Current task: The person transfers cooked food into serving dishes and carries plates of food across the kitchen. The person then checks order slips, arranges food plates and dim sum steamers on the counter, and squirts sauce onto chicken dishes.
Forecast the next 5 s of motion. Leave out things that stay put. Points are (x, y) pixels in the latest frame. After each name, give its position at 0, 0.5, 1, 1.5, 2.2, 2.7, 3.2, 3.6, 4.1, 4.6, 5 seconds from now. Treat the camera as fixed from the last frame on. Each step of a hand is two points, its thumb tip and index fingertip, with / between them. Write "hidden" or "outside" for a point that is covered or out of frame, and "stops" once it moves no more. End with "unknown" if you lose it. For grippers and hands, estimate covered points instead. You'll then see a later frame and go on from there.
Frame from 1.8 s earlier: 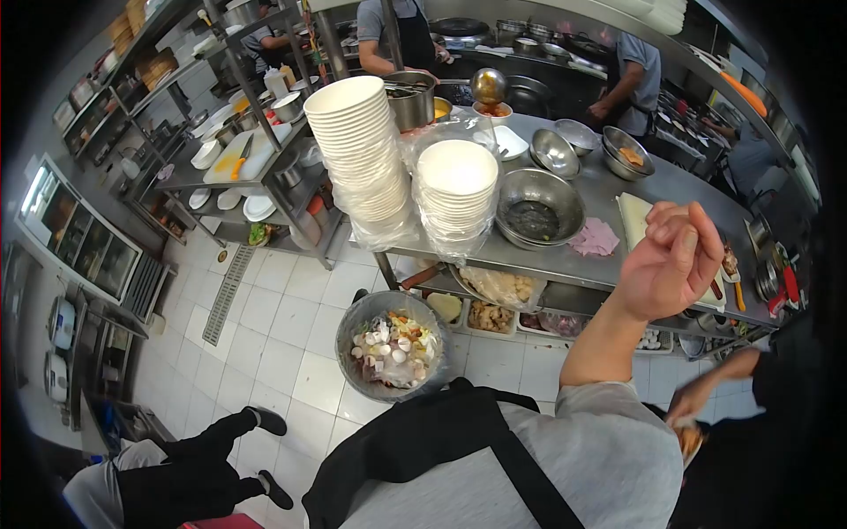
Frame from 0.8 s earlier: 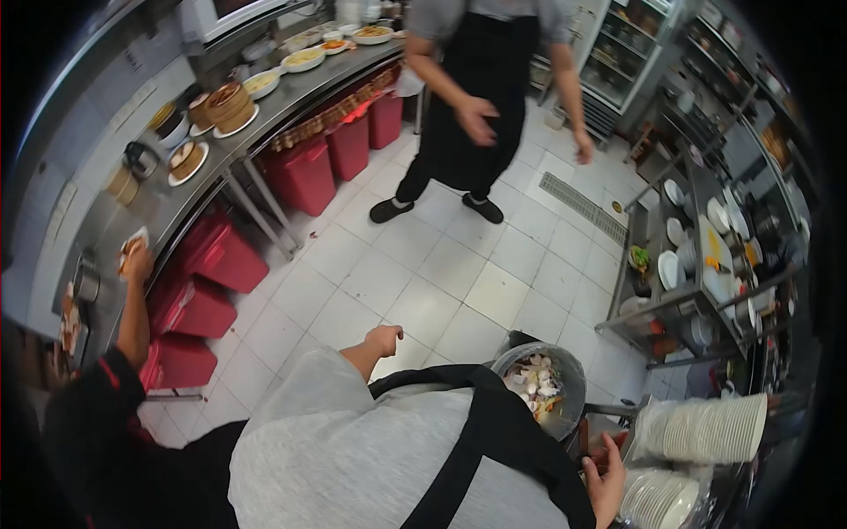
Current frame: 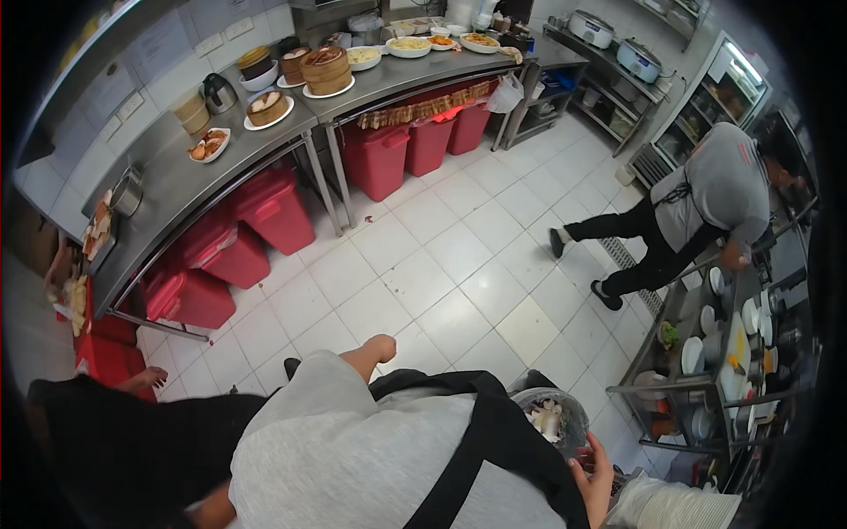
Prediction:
left hand: (391, 352)/(390, 352) (419, 345)/(424, 328) (458, 356)/(465, 345) (496, 384)/(503, 375) (504, 402)/(508, 393) (506, 437)/(507, 427) (469, 444)/(469, 432) unknown
right hand: (572, 466)/(592, 435) (560, 480)/(587, 454) (549, 512)/(578, 499) (531, 514)/(559, 502) outside outside outside unknown

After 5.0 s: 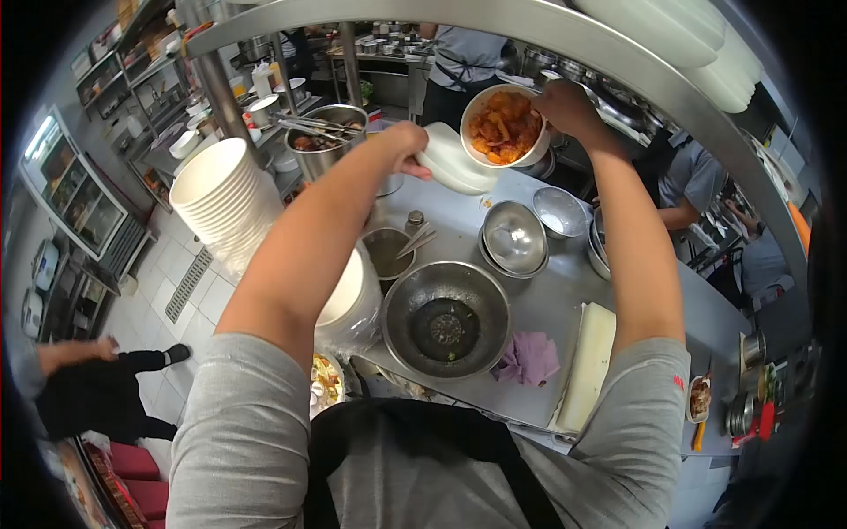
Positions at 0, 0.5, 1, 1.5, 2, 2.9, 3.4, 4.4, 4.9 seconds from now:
white paper takeaway bowl: (504, 126) (431, 180) (441, 188) (499, 172) (511, 173) (481, 171) (466, 205) (490, 151) (515, 83)
white square dish for glazed chicken: (454, 160) (440, 221) (451, 239) (482, 217) (487, 217) (479, 223) (475, 263) (458, 189) (425, 123)
left hand: (425, 145)/(430, 151) (393, 185)/(407, 196) (401, 208)/(419, 210) (428, 187)/(439, 191) (427, 194)/(449, 199) (412, 192)/(443, 200) (403, 220)/(439, 235) (394, 170)/(424, 173) (357, 121)/(391, 125)
right hand: (534, 108)/(543, 115) (462, 171)/(475, 160) (465, 203)/(486, 177) (519, 210)/(543, 177) (525, 221)/(554, 190) (535, 237)/(556, 175) (532, 276)/(559, 211) (553, 190)/(551, 138) (546, 107)/(528, 110)

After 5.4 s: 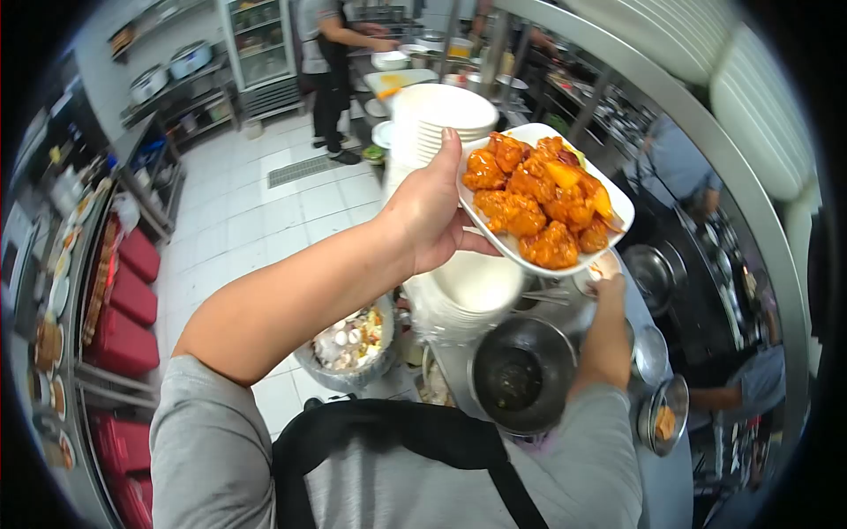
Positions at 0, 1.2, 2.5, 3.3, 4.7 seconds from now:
white square dish for glazed chicken: (544, 200) (93, 272) (53, 245) stops
left hand: (447, 132)/(501, 158) (76, 292)/(85, 285) (46, 253)/(50, 256) (45, 255)/(49, 260) (48, 250)/(52, 253)
right hand: (603, 273)/(607, 276) (203, 198)/(208, 202) (61, 241)/(62, 240) (61, 240)/(62, 240) (60, 233)/(61, 234)

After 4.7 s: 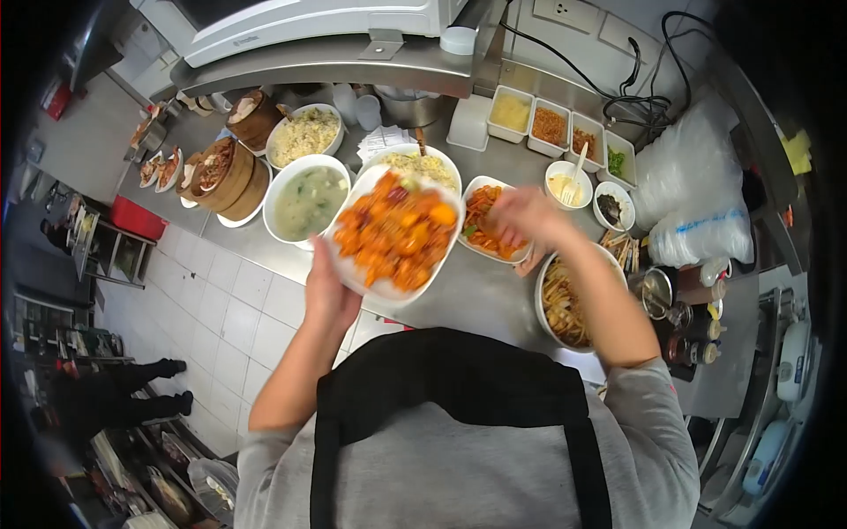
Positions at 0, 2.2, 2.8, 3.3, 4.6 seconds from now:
white square dish for glazed chicken: (394, 235) hidden (731, 389) (736, 336) (741, 287)
white bowl of fried rice: (413, 172) hidden (723, 377) (737, 316) (752, 271)

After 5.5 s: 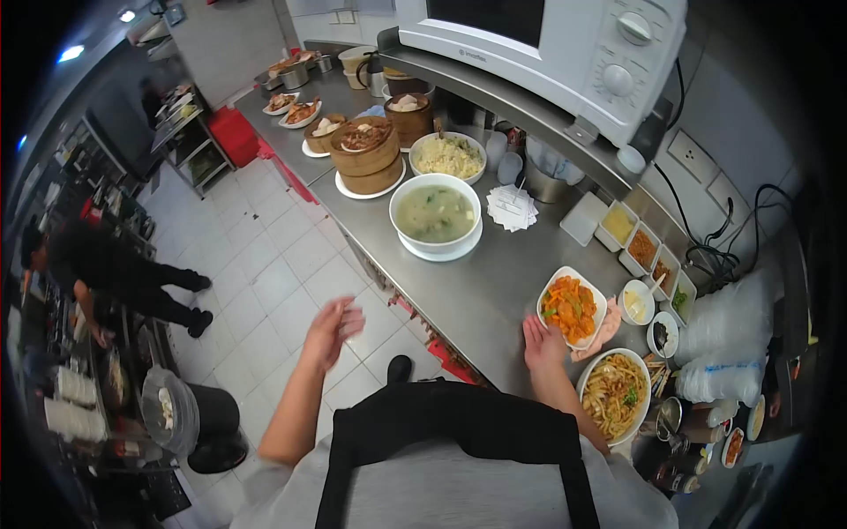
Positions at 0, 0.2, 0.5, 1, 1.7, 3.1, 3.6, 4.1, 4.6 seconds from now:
white bowl of fried rice: (447, 157) (447, 157) (447, 157) (449, 148) (523, 218) (529, 226) stops
white soup bowl on saucer: (435, 214) (435, 214) (435, 214) (435, 214) (433, 217) (432, 266) (526, 493) outside (692, 526)
left hand: (342, 303)/(353, 296) (381, 177)/(389, 171) (358, 181)/(368, 181) (340, 188)/(352, 188) (393, 205)/(398, 196) (381, 228)/(398, 214) (505, 471)/(526, 446) outside (704, 515)/(708, 506)
right hand: (550, 322)/(541, 316) (527, 313)/(515, 310) (488, 181)/(487, 182) (474, 160)/(471, 164) (526, 253)/(527, 252) (493, 276)/(483, 271) outside/(567, 515) outside outside

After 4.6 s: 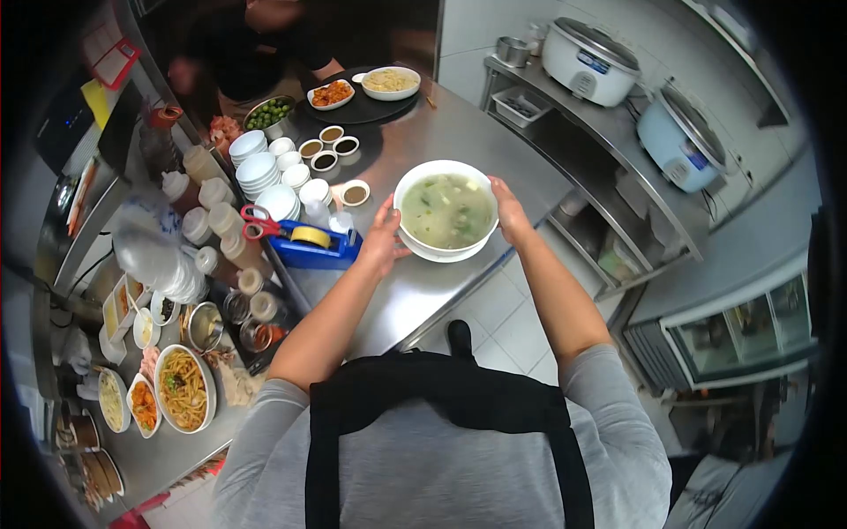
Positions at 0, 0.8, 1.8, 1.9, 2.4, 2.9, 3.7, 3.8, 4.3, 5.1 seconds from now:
white bowl of fried rice: (112, 399) (112, 399) (112, 399) (112, 399) (112, 399) (112, 399) (112, 399) (112, 399) (127, 448) (154, 498)
white soup bowl on saucer: (446, 210) (415, 130) stops
white square dish of orange stir-fry with green peppers: (143, 405) (143, 405) (143, 405) (143, 405) (143, 405) (143, 405) (143, 405) (143, 405) (151, 427) (250, 494)
left hand: (398, 211)/(396, 199) (391, 135)/(381, 142) (353, 380)/(355, 380) (350, 406)/(352, 407) (235, 471)/(248, 471) (131, 445)/(135, 443) (127, 473)/(128, 470) (120, 447)/(124, 440) (137, 472)/(137, 463) outside/(170, 518)
right hand: (495, 181)/(481, 180) (425, 101)/(415, 105) (532, 336)/(530, 340) (485, 366)/(482, 360) (287, 433)/(268, 428) (171, 470)/(169, 470) (157, 429)/(159, 424) (156, 421)/(157, 408) (164, 438)/(161, 407) (292, 507)/(272, 473)

